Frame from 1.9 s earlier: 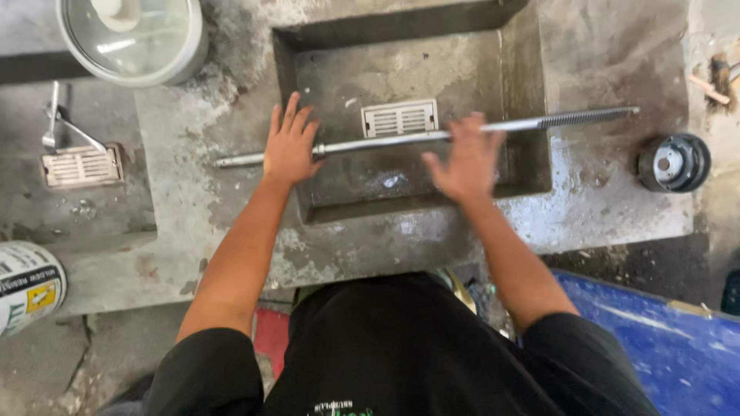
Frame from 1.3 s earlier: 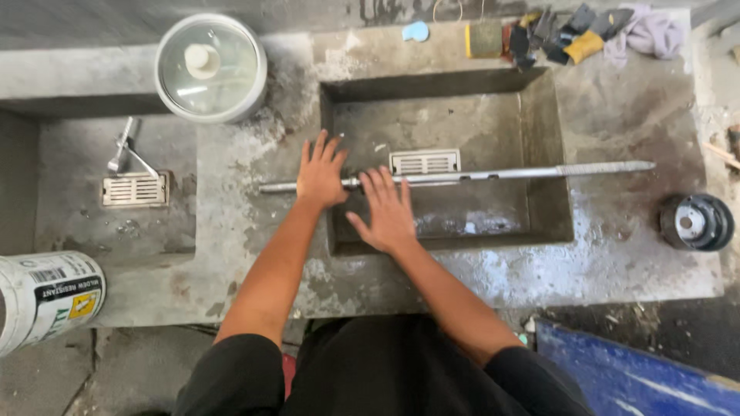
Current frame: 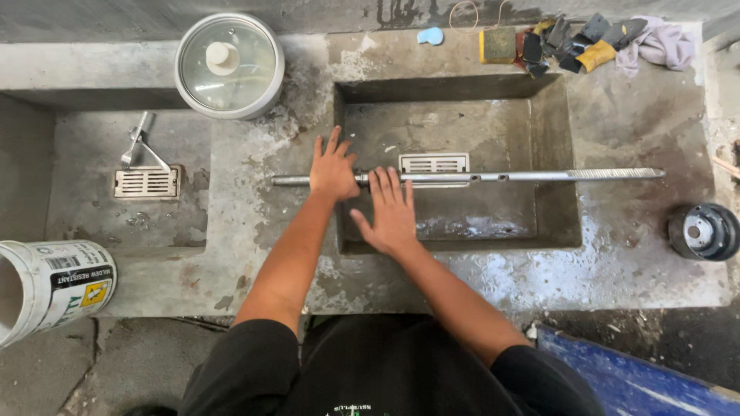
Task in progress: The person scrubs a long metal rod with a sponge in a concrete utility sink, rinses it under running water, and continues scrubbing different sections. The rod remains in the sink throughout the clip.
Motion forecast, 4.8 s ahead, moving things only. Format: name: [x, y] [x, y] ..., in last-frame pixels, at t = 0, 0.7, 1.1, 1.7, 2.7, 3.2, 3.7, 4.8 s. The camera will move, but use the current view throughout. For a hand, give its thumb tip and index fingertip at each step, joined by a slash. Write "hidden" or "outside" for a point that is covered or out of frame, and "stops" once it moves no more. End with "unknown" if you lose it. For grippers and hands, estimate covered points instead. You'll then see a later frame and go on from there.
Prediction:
small dark scouring pad: [373, 177] [378, 178] [391, 178] [379, 182] [374, 181] [375, 181] [378, 183] [397, 181]
right hand: [357, 210]/[379, 172] [364, 213]/[385, 175] [372, 212]/[394, 173] [365, 214]/[383, 174] [363, 214]/[383, 174] [365, 218]/[385, 177] [366, 216]/[386, 175] [380, 213]/[399, 174]

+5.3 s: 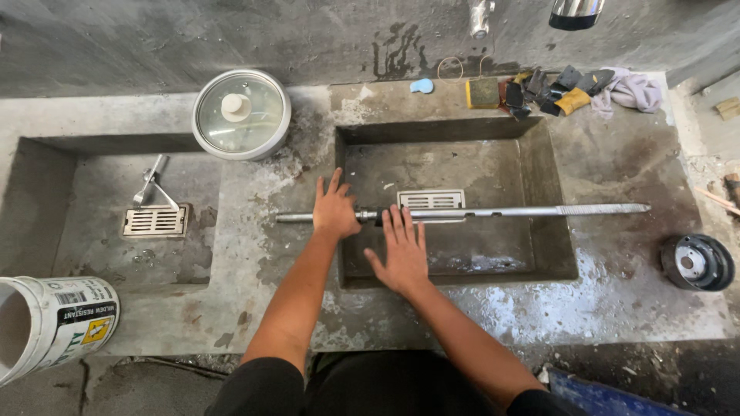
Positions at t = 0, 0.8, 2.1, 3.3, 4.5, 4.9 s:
long metal rod: [462, 213] [466, 221] [467, 219] [469, 228] [469, 241] [467, 243]
small dark scouring pad: [382, 217] [385, 223] hidden [475, 226] hidden hidden
left hand: [357, 227]/[353, 202] [361, 236]/[355, 208] [353, 232]/[350, 179] [365, 243]/[354, 194] [360, 264]/[351, 224] [361, 267]/[352, 225]
right hand: [369, 250]/[390, 210] [371, 252]/[388, 215] [398, 244]/[429, 214] [446, 243]/[481, 215] [378, 271]/[398, 232] [396, 266]/[427, 233]

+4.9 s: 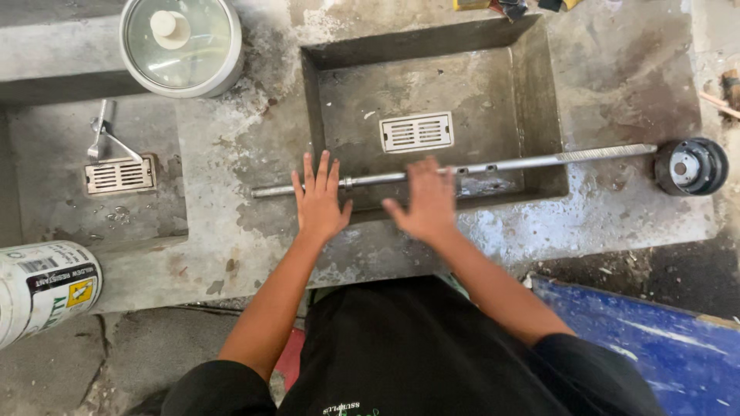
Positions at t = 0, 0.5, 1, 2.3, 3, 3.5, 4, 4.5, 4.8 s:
long metal rod: [457, 170] [459, 168] [460, 162] [454, 136] [452, 128] [455, 138] [456, 141] [453, 155] [450, 145]
small dark scouring pad: hidden [445, 167] hidden hidden hidden hidden hidden hidden [355, 153]
left hand: [349, 204]/[335, 162] [349, 208]/[337, 158] [351, 193]/[336, 143] [335, 165]/[310, 111] [336, 153]/[314, 92] [341, 171]/[317, 113] [339, 179]/[319, 121] [344, 198]/[325, 146] [341, 180]/[318, 122]
right hand: [384, 201]/[414, 163] [427, 188]/[450, 155] [381, 200]/[398, 157] [366, 173]/[392, 131] [380, 158]/[412, 115] [420, 157]/[448, 127] [353, 191]/[375, 142] [428, 178]/[468, 142] [339, 193]/[362, 141]

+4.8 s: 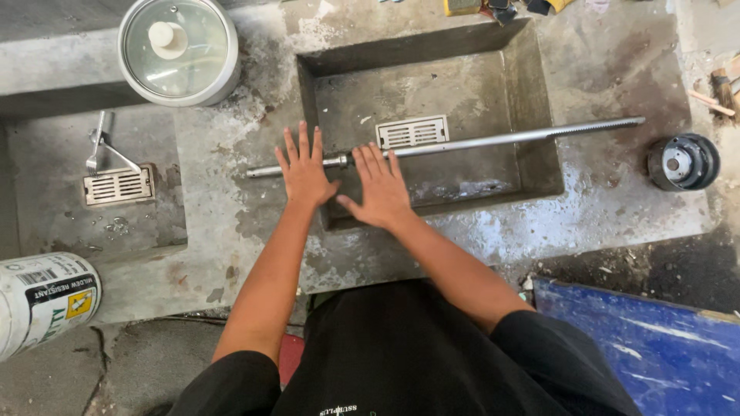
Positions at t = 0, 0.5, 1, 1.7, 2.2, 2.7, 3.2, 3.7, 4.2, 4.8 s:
long metal rod: [446, 147] [445, 154] [445, 145] [443, 141] [442, 153] [445, 146] [444, 160] [427, 163] [428, 154] [432, 155]
small dark scouring pad: [353, 157] hidden hidden [364, 151] [531, 138] [348, 157] [541, 143] hidden hidden hidden
left hand: [339, 185]/[315, 128] [343, 199]/[321, 143] [335, 187]/[320, 127] [335, 177]/[315, 114] [337, 192]/[320, 136] [331, 184]/[314, 125] [339, 202]/[321, 151] [323, 192]/[301, 146] [328, 183]/[302, 130] [321, 181]/[300, 149]
right hand: [337, 198]/[359, 146] [447, 170]/[492, 135] [402, 182]/[426, 142] [344, 197]/[369, 141] [489, 168]/[535, 124] [331, 206]/[351, 146] [501, 173]/[545, 130] [445, 178]/[469, 144] [410, 177]/[447, 138] [456, 171]/[495, 133]

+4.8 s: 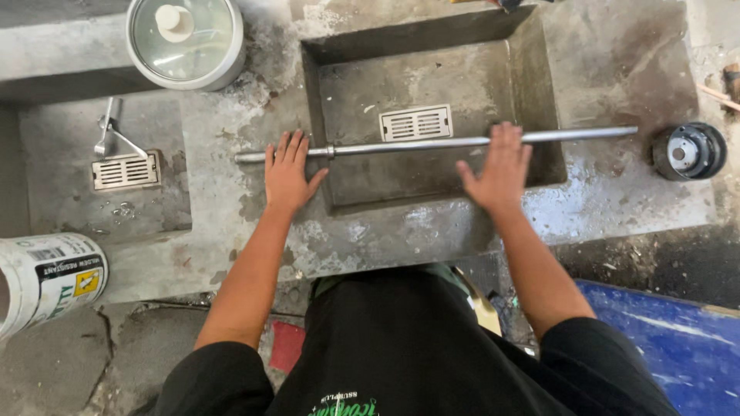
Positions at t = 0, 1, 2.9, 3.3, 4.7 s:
long metal rod: [436, 144] [450, 128] [429, 131] [423, 129] [430, 154]
small dark scouring pad: hidden [365, 143] [483, 114] hidden [524, 127]
left hand: [325, 171]/[304, 138] [342, 173]/[333, 139] outside outside [421, 168]/[409, 160]
right hand: [460, 161]/[499, 123] [358, 192]/[358, 143] [471, 105]/[486, 116] [462, 103]/[481, 114] [518, 137]/[520, 125]

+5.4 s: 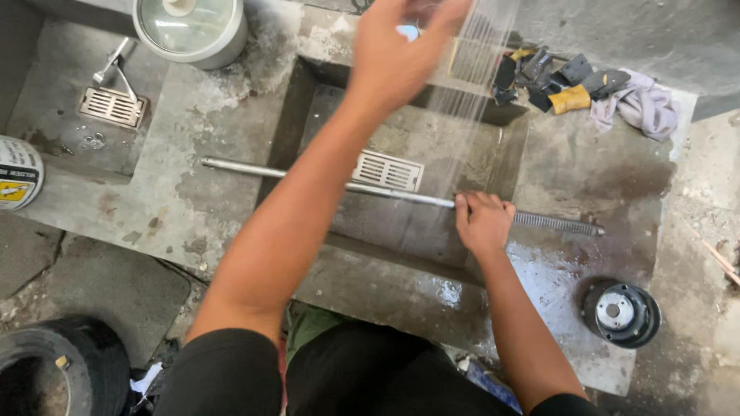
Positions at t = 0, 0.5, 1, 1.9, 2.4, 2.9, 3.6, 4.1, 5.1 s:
long metal rod: [402, 195] [410, 195] [428, 198] [434, 192] [442, 192] stops
small dark scouring pad: [465, 202] [463, 207] [477, 206] [405, 184] [368, 171] hidden hidden hidden hidden
right hand: [459, 199]/[462, 198] [465, 195]/[471, 199] [477, 192]/[485, 196] [398, 175]/[400, 172] [361, 176]/[369, 165] [353, 174]/[361, 169] [369, 182]/[375, 180] [366, 175]/[374, 178] [362, 175]/[373, 182]

